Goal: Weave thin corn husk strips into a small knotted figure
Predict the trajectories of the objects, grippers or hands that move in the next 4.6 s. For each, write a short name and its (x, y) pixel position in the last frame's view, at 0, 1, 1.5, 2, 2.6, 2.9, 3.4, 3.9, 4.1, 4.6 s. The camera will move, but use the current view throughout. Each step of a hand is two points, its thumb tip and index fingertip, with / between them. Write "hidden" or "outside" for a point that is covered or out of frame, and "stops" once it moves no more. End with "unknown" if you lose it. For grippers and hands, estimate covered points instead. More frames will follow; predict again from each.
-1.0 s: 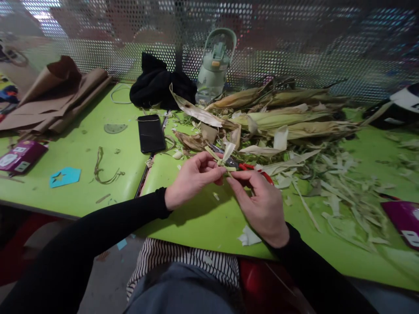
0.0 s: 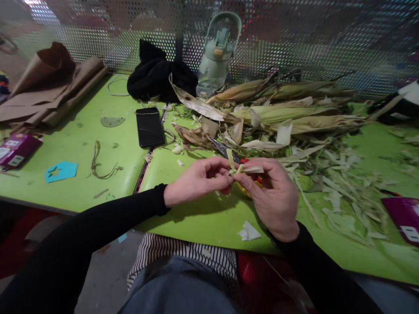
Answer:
small knotted corn husk strip figure: (235, 171) (230, 175) (227, 173) (233, 173) (234, 175) (230, 179) (230, 185) (232, 183) stops
left hand: (243, 181)/(234, 172) (230, 186)/(228, 179) (228, 184)/(227, 179) (239, 183)/(233, 172) (231, 173)/(230, 182) (227, 169)/(230, 178) (229, 179)/(230, 187) (230, 184)/(236, 185) stops
right hand: (234, 173)/(241, 166) (233, 181)/(230, 182) (235, 178)/(229, 175) (233, 174)/(243, 170) (230, 177)/(229, 171) (232, 179)/(224, 173) (234, 182)/(234, 187) (237, 180)/(239, 184) (237, 178)/(240, 183) (237, 181)/(233, 184)

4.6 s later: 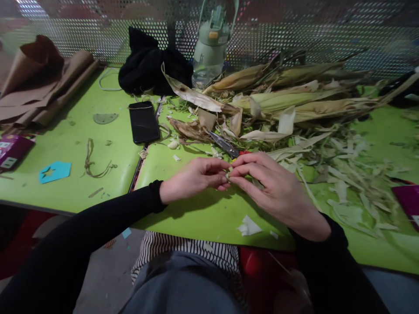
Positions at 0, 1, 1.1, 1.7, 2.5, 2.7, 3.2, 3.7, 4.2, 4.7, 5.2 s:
small knotted corn husk strip figure: (228, 174) (232, 167) (232, 168) (229, 174) (232, 173) (232, 173) (231, 171) (227, 173) (234, 166) (230, 172) (229, 173)
left hand: (232, 178)/(235, 176) (230, 168)/(228, 162) (229, 168)/(227, 162) (225, 179)/(227, 174) (229, 176)/(225, 177) (228, 172)/(222, 176) (225, 177)/(219, 178) (238, 182)/(229, 178) (237, 167)/(231, 167) (240, 163)/(231, 170) (247, 195)/(232, 170)
right hand: (236, 175)/(232, 178) (234, 167)/(239, 159) (237, 164)/(237, 161) (226, 177)/(228, 165) (229, 174)/(237, 168) (234, 167)/(238, 166) (237, 165)/(241, 167) (228, 171)/(232, 171) (236, 161)/(243, 160) (230, 177)/(233, 187) (235, 176)/(241, 189)

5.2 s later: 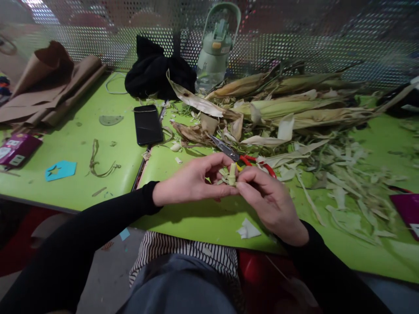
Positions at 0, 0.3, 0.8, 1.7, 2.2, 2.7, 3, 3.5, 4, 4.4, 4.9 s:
small knotted corn husk strip figure: (230, 176) (229, 180) (228, 190) (231, 177) (230, 191) (227, 183) (230, 172) (228, 183) (230, 193) (237, 206) (228, 174)
left hand: (246, 197)/(233, 173) (241, 196)/(233, 180) (237, 202)/(230, 194) (234, 177)/(223, 182) (240, 189)/(222, 192) (235, 186)/(233, 174) (233, 171)/(228, 169) (241, 186)/(230, 182) (244, 206)/(234, 192) (237, 220)/(238, 206) (234, 182)/(233, 170)
right hand: (236, 179)/(241, 192) (233, 182)/(243, 201) (233, 179)/(240, 194) (223, 181)/(224, 165) (230, 188)/(232, 187) (229, 188)/(236, 175) (235, 174)/(237, 179) (233, 183)/(239, 195) (230, 181)/(243, 200) (238, 185)/(253, 208) (232, 175)/(236, 190)

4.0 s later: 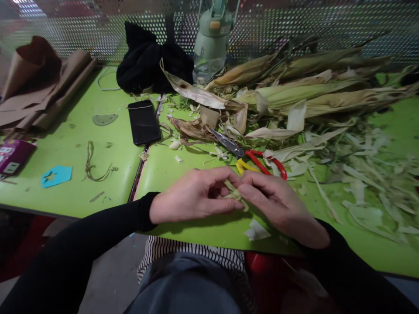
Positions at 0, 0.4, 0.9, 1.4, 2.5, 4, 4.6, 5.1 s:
small knotted corn husk strip figure: (235, 194) (244, 209) (232, 173) (232, 185) (242, 208) (231, 167) (231, 171) (230, 181)
left hand: (252, 211)/(240, 193) (244, 226)/(244, 209) (240, 182)/(238, 167) (243, 200)/(232, 185) (251, 223)/(239, 210) (230, 168)/(223, 166) (238, 179)/(236, 169) (247, 192)/(234, 180)
right hand: (235, 182)/(250, 201) (245, 187)/(262, 210) (237, 174)/(241, 190) (236, 187)/(257, 209) (239, 182)/(259, 204) (228, 175)/(229, 176) (232, 180)/(233, 186) (232, 186)/(239, 203)

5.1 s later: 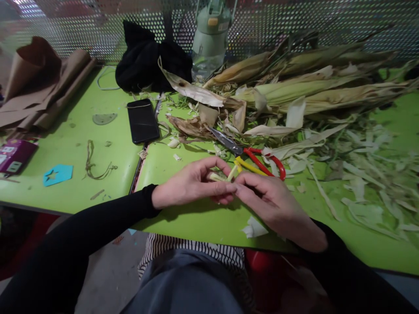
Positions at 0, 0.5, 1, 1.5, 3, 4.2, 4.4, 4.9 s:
small knotted corn husk strip figure: (227, 179) (225, 178) (226, 175) (232, 178) (226, 190) (227, 195) (222, 177) (225, 193)
left hand: (243, 189)/(231, 178) (244, 188)/(231, 181) (233, 182)/(217, 176) (229, 181)/(219, 194) (235, 193)/(226, 179) (232, 199)/(227, 194) (225, 170)/(226, 174) (233, 202)/(225, 191)
right hand: (229, 183)/(236, 200) (234, 180)/(246, 196) (230, 172)/(231, 180) (222, 185)/(222, 174) (224, 181)/(229, 175) (226, 180)/(242, 201) (227, 175)/(233, 196) (224, 198)/(248, 216)

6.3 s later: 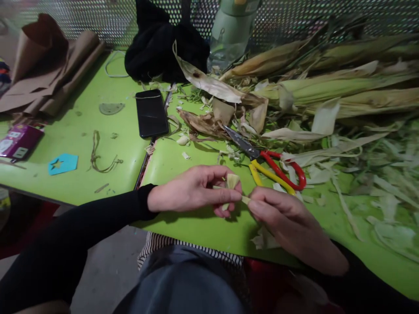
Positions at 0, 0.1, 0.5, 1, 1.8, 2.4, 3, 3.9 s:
small knotted corn husk strip figure: (233, 188) (231, 180) (238, 179) (237, 194) (248, 171) (249, 178) (250, 154) hidden
left hand: (253, 197)/(239, 195) (247, 183)/(240, 184) (248, 194)/(245, 183) (257, 202)/(244, 194) (252, 180)/(239, 169) (251, 185)/(251, 184) (242, 157)/(240, 139) (230, 156)/(228, 152)
right hand: (244, 194)/(261, 220) (248, 186)/(252, 209) (231, 191)/(237, 209) (232, 209)/(253, 231) (251, 181)/(250, 182) (248, 193)/(259, 213) (258, 154)/(258, 149) (348, 144)/(323, 145)

